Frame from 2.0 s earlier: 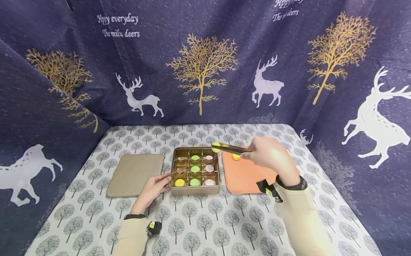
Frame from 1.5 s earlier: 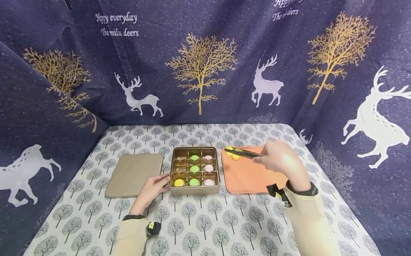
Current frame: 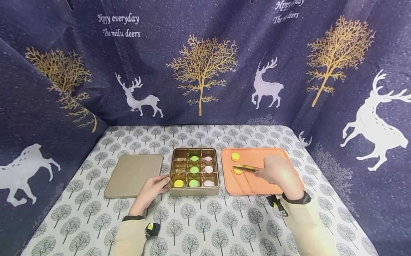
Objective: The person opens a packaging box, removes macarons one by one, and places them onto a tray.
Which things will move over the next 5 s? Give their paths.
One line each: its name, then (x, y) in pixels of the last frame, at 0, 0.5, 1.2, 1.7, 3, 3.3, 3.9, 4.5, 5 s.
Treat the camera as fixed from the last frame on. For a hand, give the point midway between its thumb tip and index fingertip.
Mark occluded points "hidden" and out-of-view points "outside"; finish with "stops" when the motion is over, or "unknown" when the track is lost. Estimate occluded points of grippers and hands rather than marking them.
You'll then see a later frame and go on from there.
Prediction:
metal tongs: (249, 169) (246, 157) (222, 164) (206, 175) (186, 182) (189, 180) (203, 171) (230, 167) (249, 170)
yellow macaron: (179, 183) (179, 183) (179, 183) (179, 183) (178, 182) (179, 179) (183, 170) (207, 161) (226, 162)
right hand: (262, 175) (257, 171) (236, 175) (214, 183) (196, 182) (200, 181) (215, 179) (241, 180) (260, 183)

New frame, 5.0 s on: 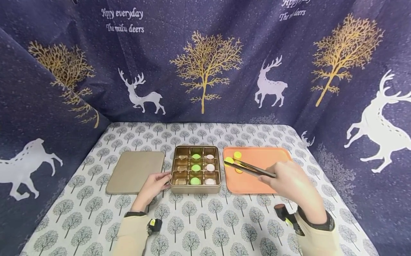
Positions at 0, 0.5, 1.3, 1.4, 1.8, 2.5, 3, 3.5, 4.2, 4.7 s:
metal tongs: (252, 169) (262, 179) (261, 186) (260, 186) (266, 180) (253, 156) (231, 151) (212, 150) (200, 153) (197, 155)
yellow macaron: (229, 161) (242, 172) (242, 180) stops
right hand: (263, 183) (274, 192) (269, 197) (269, 198) (274, 192) (260, 168) (239, 160) (224, 161) (211, 155) (206, 150)

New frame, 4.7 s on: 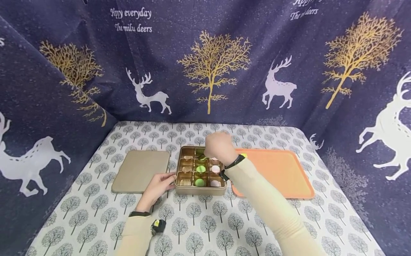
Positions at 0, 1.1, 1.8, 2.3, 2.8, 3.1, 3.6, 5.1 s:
metal tongs: (203, 156) (208, 149) (225, 143) (241, 146) (255, 151) (259, 154) (267, 159) (272, 157)
green macaron: (202, 157) (199, 150) (211, 141) (226, 141) (241, 146) (246, 149) (256, 157) (258, 158)
right hand: (211, 152) (217, 153) (237, 153) (254, 158) (270, 163) (273, 165) (278, 168) (283, 170)

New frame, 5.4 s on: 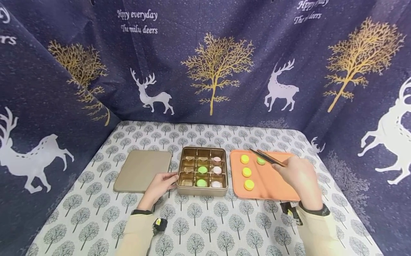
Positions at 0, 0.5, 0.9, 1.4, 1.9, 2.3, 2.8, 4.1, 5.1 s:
metal tongs: (268, 158) (247, 159) (236, 163) (227, 166) (218, 168) (214, 169) (207, 169) (219, 161) (236, 161)
green macaron: (203, 170) (203, 170) (203, 170) (203, 170) (203, 170) (203, 170) (202, 169) (203, 159) (219, 155)
right hand: (278, 172) (262, 171) (245, 176) (236, 177) (230, 179) (225, 176) (220, 172) (230, 169) (249, 174)

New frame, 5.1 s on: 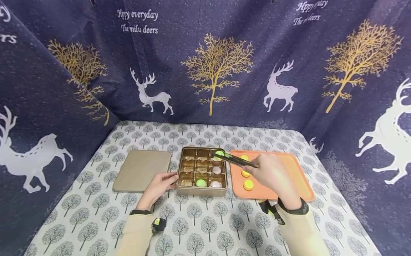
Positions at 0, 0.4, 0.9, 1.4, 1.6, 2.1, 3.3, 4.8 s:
metal tongs: (236, 161) (249, 163) (261, 164) (272, 169) (276, 171) (278, 175) (277, 169) (232, 176)
green macaron: (219, 155) (231, 158) (244, 158) (256, 164) (261, 166) (264, 171) stops
right hand: (249, 174) (263, 176) (269, 177) (284, 183) (287, 184) (290, 187) (285, 185) (241, 187)

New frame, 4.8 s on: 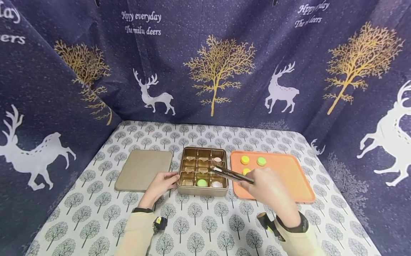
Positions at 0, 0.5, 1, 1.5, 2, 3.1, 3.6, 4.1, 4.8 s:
metal tongs: (232, 176) (223, 181) (215, 180) (208, 181) (215, 179) (247, 171) (267, 177) (286, 183) (286, 192)
green macaron: (202, 183) (202, 183) (202, 183) (202, 181) (202, 179) (225, 162) (244, 166) (264, 174) (267, 186)
right hand: (241, 187) (232, 190) (226, 187) (219, 184) (223, 183) (258, 185) (274, 187) (293, 195) (296, 204)

